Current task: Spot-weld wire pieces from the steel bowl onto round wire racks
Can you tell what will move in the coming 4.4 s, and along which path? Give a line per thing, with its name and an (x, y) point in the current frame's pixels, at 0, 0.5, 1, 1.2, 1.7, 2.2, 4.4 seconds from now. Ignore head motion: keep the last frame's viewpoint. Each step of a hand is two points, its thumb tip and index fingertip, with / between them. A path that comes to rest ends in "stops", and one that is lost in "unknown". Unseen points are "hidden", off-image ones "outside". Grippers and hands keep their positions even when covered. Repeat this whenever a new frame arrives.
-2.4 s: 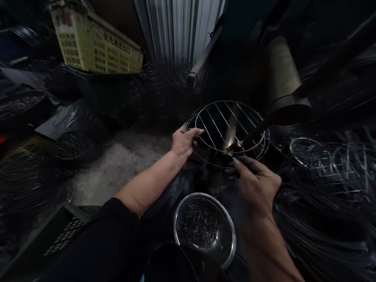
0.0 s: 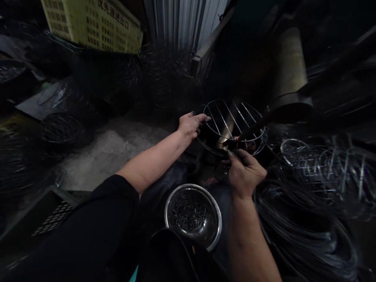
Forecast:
short bent wire piece: hidden hidden hidden (217, 172) (229, 146) (229, 148) hidden
left hand: (210, 117)/(201, 115) (201, 100)/(200, 108) (204, 119)/(196, 115) (204, 124)/(197, 121) (204, 121)/(195, 117) (208, 118)/(201, 114) unknown
right hand: (230, 149)/(232, 149) (203, 188)/(198, 185) (198, 201)/(191, 198) (220, 178)/(219, 174) (231, 149)/(232, 150) (232, 149)/(233, 151) (199, 207)/(198, 207)

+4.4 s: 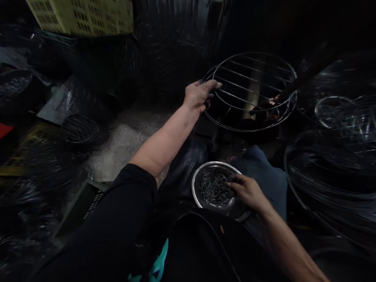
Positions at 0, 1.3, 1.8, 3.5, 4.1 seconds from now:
round wire rack: hidden (256, 93) (259, 83) (257, 91) (253, 94)

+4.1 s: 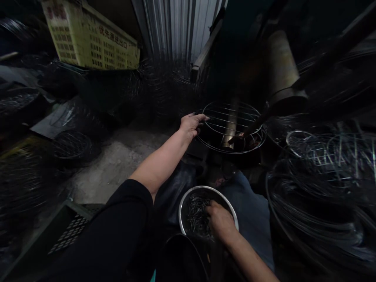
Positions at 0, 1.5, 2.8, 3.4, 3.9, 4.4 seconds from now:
round wire rack: (231, 128) (233, 124) hidden (229, 128) (236, 134) (234, 134)
short bent wire piece: hidden hidden hidden hidden (250, 219) (245, 184)
left hand: (208, 117)/(199, 111) (217, 120)/(203, 116) unknown
right hand: (212, 214)/(205, 217) (237, 147)/(241, 149) (237, 162)/(237, 160) (208, 200)/(204, 197) (256, 226)/(258, 222) (251, 189)/(243, 184)

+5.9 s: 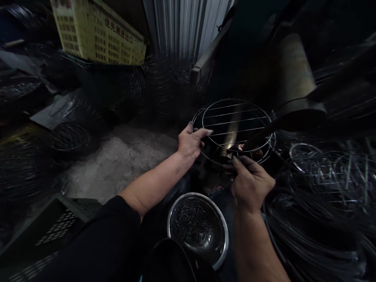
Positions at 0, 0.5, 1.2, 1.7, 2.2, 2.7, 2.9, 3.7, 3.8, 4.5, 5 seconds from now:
round wire rack: (234, 132) (233, 132) (232, 132) (232, 132) (231, 131) (230, 137) (231, 139) (229, 133) (229, 132) (231, 133) (234, 131)
right hand: (234, 156)/(237, 157) (236, 156)/(239, 157) (235, 158)/(239, 159) (239, 165)/(242, 164) (193, 220)/(189, 222) (259, 241)/(247, 236) (266, 237)/(251, 234) (237, 160)/(234, 158) (237, 160)/(237, 159) (234, 160)/(236, 162) (236, 158)/(240, 159)

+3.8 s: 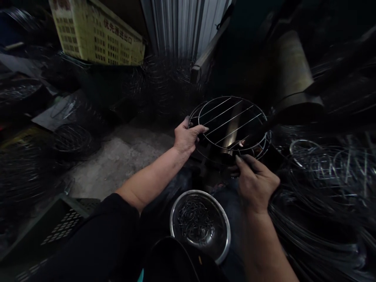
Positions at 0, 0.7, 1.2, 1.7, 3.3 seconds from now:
round wire rack: (230, 129) (231, 130) (234, 128) (234, 130) (222, 132)
left hand: (211, 126)/(196, 115) (210, 128)/(198, 112) (211, 123)/(201, 111) (212, 122)/(198, 112) (196, 119)/(189, 117)
right hand: (237, 156)/(238, 155) (234, 156)/(237, 158) (236, 154)/(241, 155) (237, 154)/(240, 154) (197, 215)/(194, 210)

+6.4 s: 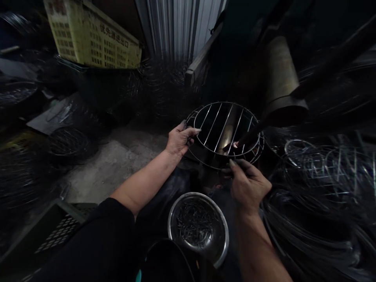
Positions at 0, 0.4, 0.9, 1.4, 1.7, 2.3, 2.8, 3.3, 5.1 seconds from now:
short bent wire piece: (229, 158) (227, 157) (227, 152) (229, 150) (230, 152) hidden hidden hidden hidden
short bent wire piece: hidden hidden hidden hidden hidden (246, 246) (259, 260) (227, 159) hidden
left hand: (203, 129)/(192, 124) (202, 127)/(195, 120) (203, 123)/(194, 120) (204, 122)/(195, 118) (205, 122)/(195, 118) (208, 116)/(202, 113) (204, 121)/(195, 116) (202, 133)/(193, 124) (204, 124)/(195, 119)
right hand: (230, 159)/(232, 161) (229, 158)/(234, 159) (230, 153)/(234, 154) (232, 153)/(235, 153) (233, 153)/(235, 153) (255, 241)/(254, 234) (262, 261)/(259, 256) (229, 159)/(229, 156) unknown

